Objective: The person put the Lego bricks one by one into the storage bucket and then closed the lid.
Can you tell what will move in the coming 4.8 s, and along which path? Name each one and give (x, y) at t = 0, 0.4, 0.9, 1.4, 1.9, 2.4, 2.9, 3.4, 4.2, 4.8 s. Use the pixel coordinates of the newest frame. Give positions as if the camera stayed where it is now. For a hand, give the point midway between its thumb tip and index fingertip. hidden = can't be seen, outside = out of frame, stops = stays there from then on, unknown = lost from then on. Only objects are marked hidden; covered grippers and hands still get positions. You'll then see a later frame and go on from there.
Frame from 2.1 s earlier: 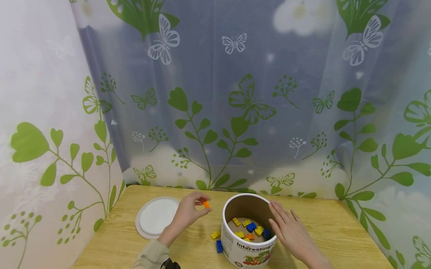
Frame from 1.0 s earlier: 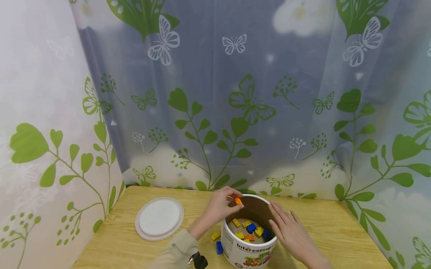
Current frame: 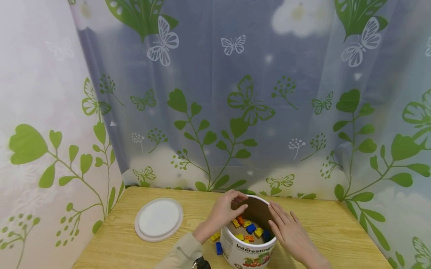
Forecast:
yellow Lego brick: (215, 236) (215, 236) (215, 236) (215, 236) (215, 236) (216, 235) (213, 227) (210, 214) (219, 205) (237, 204)
left hand: (246, 199) (237, 193) (222, 191) (217, 205) (217, 224) (217, 231) (215, 225) (213, 210) (222, 201) (239, 200)

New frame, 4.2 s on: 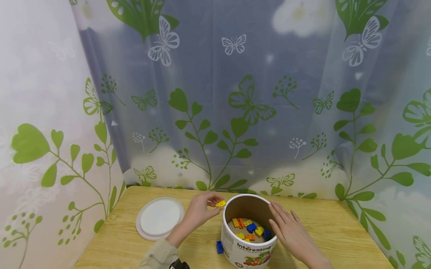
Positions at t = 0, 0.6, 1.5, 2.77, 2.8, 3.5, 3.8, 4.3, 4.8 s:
yellow Lego brick: (220, 204) (238, 203) (245, 211) (248, 221) stops
left hand: (222, 201) (240, 200) (246, 208) (230, 195) (229, 195) (217, 212) (218, 229) (221, 242) (220, 239)

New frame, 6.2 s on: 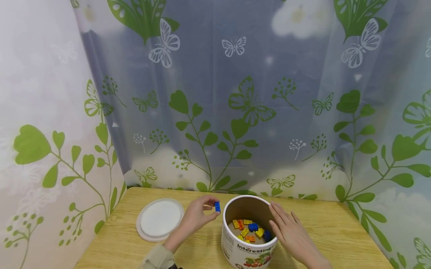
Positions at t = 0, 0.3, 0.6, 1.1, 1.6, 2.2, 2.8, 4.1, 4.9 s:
blue Lego brick: (218, 207) (225, 201) (235, 202) (242, 210) (242, 213) (237, 220) stops
left hand: (220, 203) (226, 197) (237, 199) (244, 207) (244, 210) (242, 201) (238, 198) (181, 189) (142, 203)

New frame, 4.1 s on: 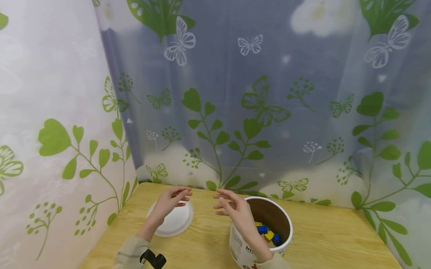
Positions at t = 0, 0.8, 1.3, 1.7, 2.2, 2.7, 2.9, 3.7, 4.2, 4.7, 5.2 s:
round white bucket lid: (171, 217) (171, 217) (171, 217) (172, 215) (176, 219) (177, 221) (177, 215) (180, 198) (189, 195) (206, 193) (228, 194)
left hand: (192, 187) (153, 199) (154, 204) (155, 207) (159, 210) (158, 211) (159, 206) (160, 188) (167, 183) (182, 182) (202, 183)
right hand: (218, 190) (200, 210) (204, 215) (204, 216) (205, 217) (202, 218) (202, 213) (206, 196) (215, 193) (233, 190) (254, 192)

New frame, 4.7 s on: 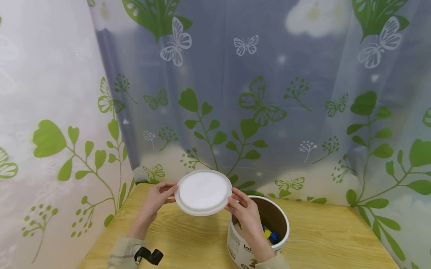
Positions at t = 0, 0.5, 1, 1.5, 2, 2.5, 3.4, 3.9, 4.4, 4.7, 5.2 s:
round white bucket lid: (203, 193) (225, 194) (243, 198) (252, 202) (254, 201) (256, 193) (253, 202) (257, 208) (260, 215) (260, 217) (260, 219)
left hand: (180, 183) (199, 183) (216, 186) (225, 187) (225, 185) (225, 185) (225, 186) (229, 192) (232, 198) (233, 201) (233, 203)
right hand: (230, 189) (251, 191) (269, 197) (278, 199) (282, 198) (283, 196) (280, 198) (283, 203) (286, 210) (286, 214) (285, 216)

